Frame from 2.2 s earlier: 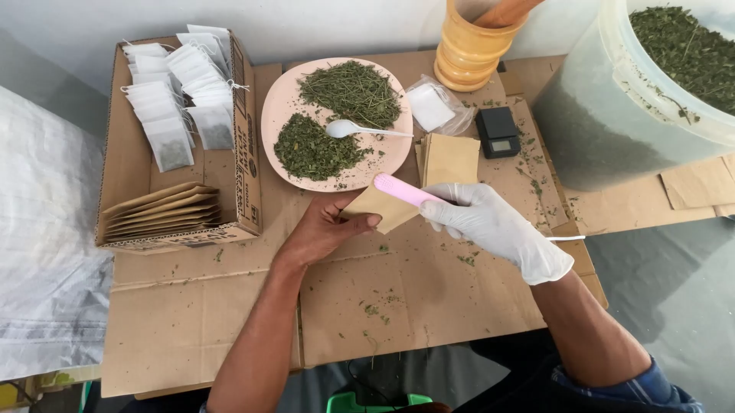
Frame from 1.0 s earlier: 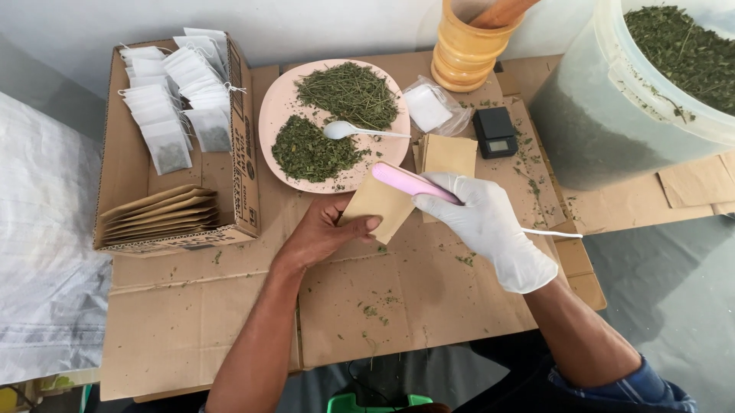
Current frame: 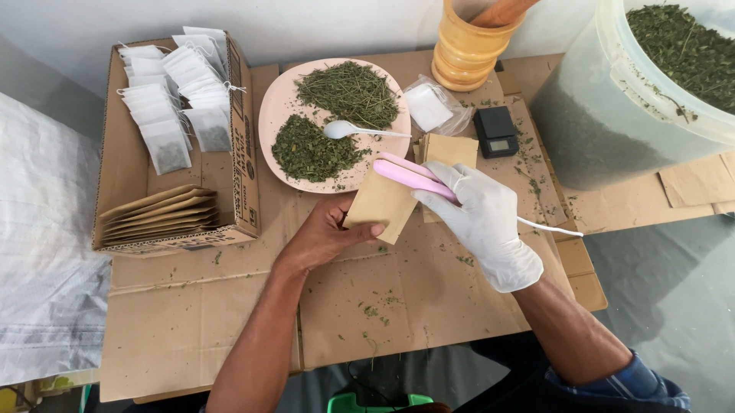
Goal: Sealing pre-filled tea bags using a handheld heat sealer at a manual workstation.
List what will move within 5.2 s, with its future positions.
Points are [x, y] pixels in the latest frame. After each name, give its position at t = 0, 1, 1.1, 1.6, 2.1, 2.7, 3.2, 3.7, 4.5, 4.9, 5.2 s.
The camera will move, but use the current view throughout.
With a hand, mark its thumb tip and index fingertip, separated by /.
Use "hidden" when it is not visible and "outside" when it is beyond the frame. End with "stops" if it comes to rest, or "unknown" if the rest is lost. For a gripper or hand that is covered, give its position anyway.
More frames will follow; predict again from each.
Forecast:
pink heat sealer: [418, 179] [422, 184] [422, 184] [422, 186] [422, 187] [422, 187] [421, 190] stops
right hand: [420, 193]/[425, 165] [421, 198]/[425, 177] [424, 199]/[424, 180] [428, 197]/[421, 184] [428, 196]/[420, 184] [426, 196]/[421, 183] [424, 198]/[417, 190] [425, 199]/[418, 193] stops

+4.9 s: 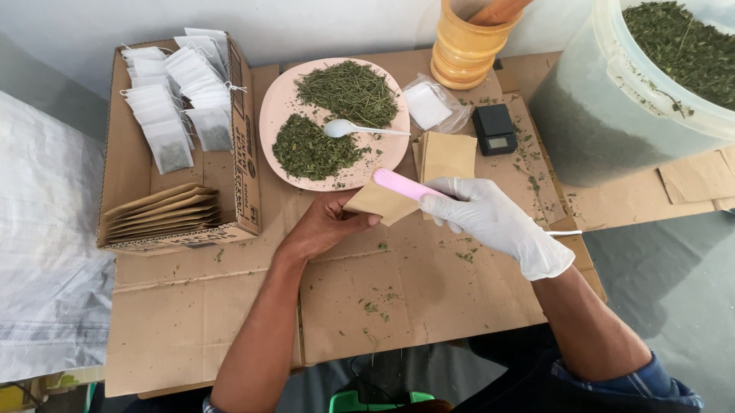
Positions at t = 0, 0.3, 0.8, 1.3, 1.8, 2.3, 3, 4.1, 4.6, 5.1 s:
pink heat sealer: [417, 192] [417, 190] [421, 179] [421, 177] stops
left hand: [378, 221]/[383, 194] [377, 223]/[383, 197] [379, 224]/[384, 202] [359, 194]/[376, 191] [356, 191]/[374, 184] [356, 195]/[373, 187] [361, 188]/[381, 183] [356, 191]/[372, 183] stops
right hand: [423, 199]/[415, 195] [424, 198]/[415, 194] [415, 192]/[426, 172] [417, 190]/[429, 168] stops

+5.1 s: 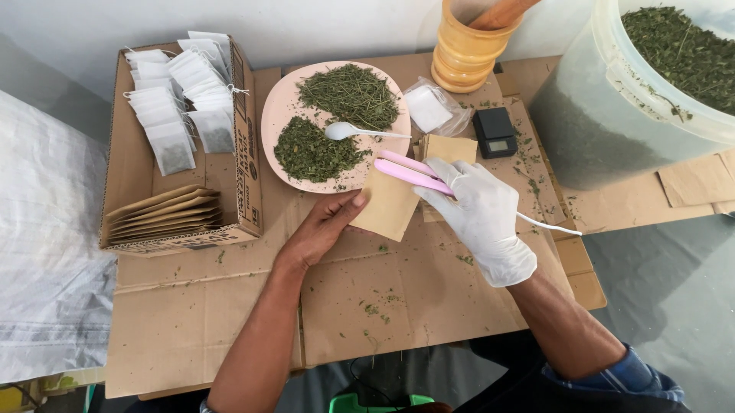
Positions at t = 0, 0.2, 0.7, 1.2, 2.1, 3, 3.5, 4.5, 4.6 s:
pink heat sealer: [420, 174] [421, 174] [421, 174] [421, 174] [417, 180] [419, 185] [462, 213] [430, 255] [430, 255]
brown paper envelope: [387, 201] [387, 201] [387, 201] [386, 200] [382, 204] [381, 204] [351, 176] stops
left hand: [356, 195]/[371, 186] [363, 194]/[378, 185] [362, 195]/[378, 185] [353, 197]/[365, 183] [351, 190]/[367, 175] [353, 193]/[367, 189] [324, 178]/[335, 183] [319, 175]/[330, 162] [323, 177]/[334, 164]
right hand: [421, 191]/[429, 167] [422, 190]/[427, 167] [423, 190]/[428, 165] [421, 190]/[428, 166] [418, 195]/[422, 172] [416, 204]/[424, 166] [456, 232]/[460, 199] [424, 210]/[427, 197] [426, 197]/[428, 185]

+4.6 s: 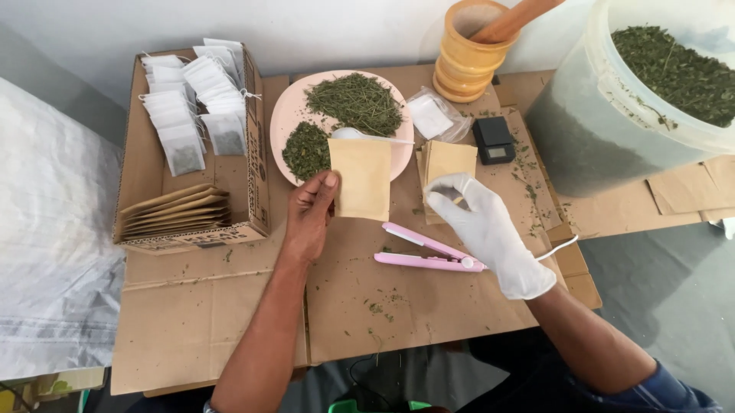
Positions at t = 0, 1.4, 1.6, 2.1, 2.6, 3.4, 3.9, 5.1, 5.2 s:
brown paper envelope: [361, 179] [380, 177] [382, 189] [335, 180] [161, 158] [182, 186] [173, 181] stops
left hand: [331, 177]/[342, 165] [340, 160]/[343, 131] [370, 184]/[380, 151] [327, 185]/[338, 169] [134, 150]/[140, 145] [144, 191]/[163, 184] [327, 246]/[360, 247] [205, 131]/[201, 113] [212, 134]/[206, 122]
right hand: [431, 197]/[432, 186] [404, 174]/[416, 166] [393, 162]/[408, 167] [351, 165]/[364, 161] [433, 161]/[422, 157] [458, 163]/[450, 157] [466, 159]/[464, 147] [336, 336]/[319, 315] [336, 336]/[318, 314]

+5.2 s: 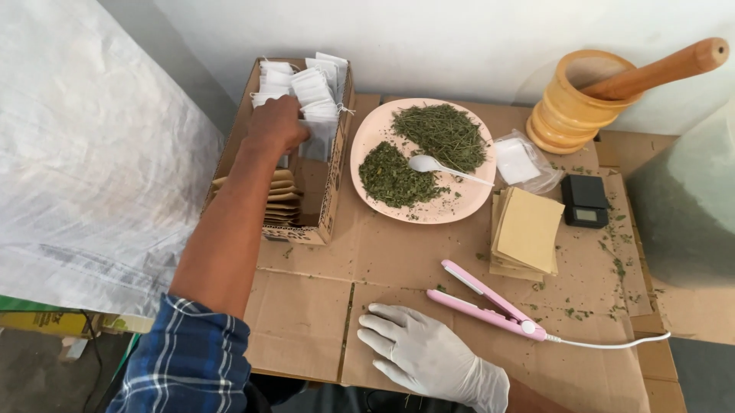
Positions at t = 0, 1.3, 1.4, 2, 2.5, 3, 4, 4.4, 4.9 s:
white filled tea bag: [317, 139] [424, 249] [448, 249] [497, 250] [491, 250] [487, 245] [463, 264] [478, 253] [488, 257]
left hand: [303, 137]/[301, 125] [395, 229]/[394, 230] [416, 239]/[413, 245] [459, 237]/[466, 233] [476, 249]/[485, 227] [472, 245]/[461, 233] [469, 254]/[463, 247] [467, 225]/[482, 232] [460, 238]/[479, 226]
right hand: [375, 362]/[362, 334] [490, 257]/[489, 218] [499, 255]/[480, 227] [482, 257]/[482, 237] [489, 245]/[487, 238] [483, 241]/[481, 224] [474, 270]/[468, 260] [487, 255]/[478, 245] [498, 251]/[487, 242]

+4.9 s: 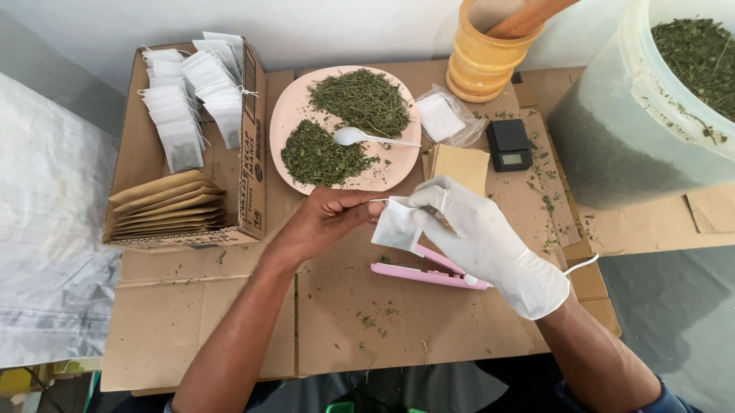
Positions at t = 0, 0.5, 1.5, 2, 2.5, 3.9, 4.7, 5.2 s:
pink heat sealer: [430, 266] [430, 266] [430, 266] [430, 266] [430, 266] [424, 266] [444, 224] [405, 230]
white filled tea bag: [399, 225] [399, 203] [418, 182] [400, 205] [410, 204] [367, 214] [350, 224] [362, 232]
left hand: [380, 209]/[396, 193] [370, 188]/[382, 175] [388, 185]/[400, 163] [379, 195]/[383, 182] [360, 183]/[365, 165] [350, 218]/[322, 159] [337, 227]/[307, 167] [356, 238]/[345, 187]
right hand: [422, 214]/[410, 207] [430, 198]/[425, 170] [449, 176]/[446, 175] [434, 190]/[427, 170] [436, 190]/[424, 189] [431, 292]/[441, 239] [444, 247]/[454, 203] [406, 247]/[412, 212]

